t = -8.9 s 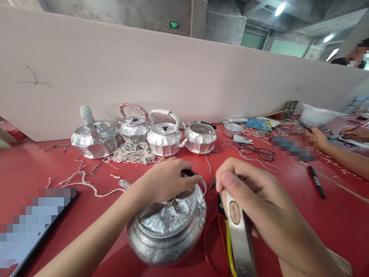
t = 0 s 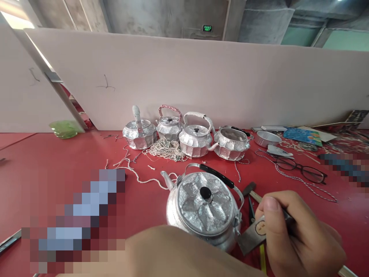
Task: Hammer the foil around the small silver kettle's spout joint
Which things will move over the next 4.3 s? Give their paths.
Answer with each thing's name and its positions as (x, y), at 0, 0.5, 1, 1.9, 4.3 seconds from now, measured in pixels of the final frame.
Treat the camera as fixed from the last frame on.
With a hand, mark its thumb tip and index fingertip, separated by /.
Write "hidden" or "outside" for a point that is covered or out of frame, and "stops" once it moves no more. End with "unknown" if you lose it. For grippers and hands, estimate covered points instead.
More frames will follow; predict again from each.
steel hammer with wooden handle: (261, 229) (260, 230) (259, 223) (265, 235) (355, 236)
round silver kettle with black handle: (203, 208) (203, 208) (202, 211) (199, 216) (202, 225)
right hand: (269, 201)/(261, 211) (271, 201)/(261, 211) (269, 201)/(263, 211) (235, 224)/(235, 238) (317, 240)/(357, 191)

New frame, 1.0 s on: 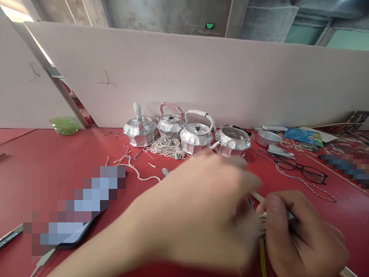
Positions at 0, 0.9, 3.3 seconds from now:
steel hammer with wooden handle: (263, 221) (269, 233) (364, 235)
round silver kettle with black handle: (205, 209) (202, 214) (205, 223)
right hand: (273, 199)/(267, 210) (239, 221)/(238, 236) (323, 238)/(366, 190)

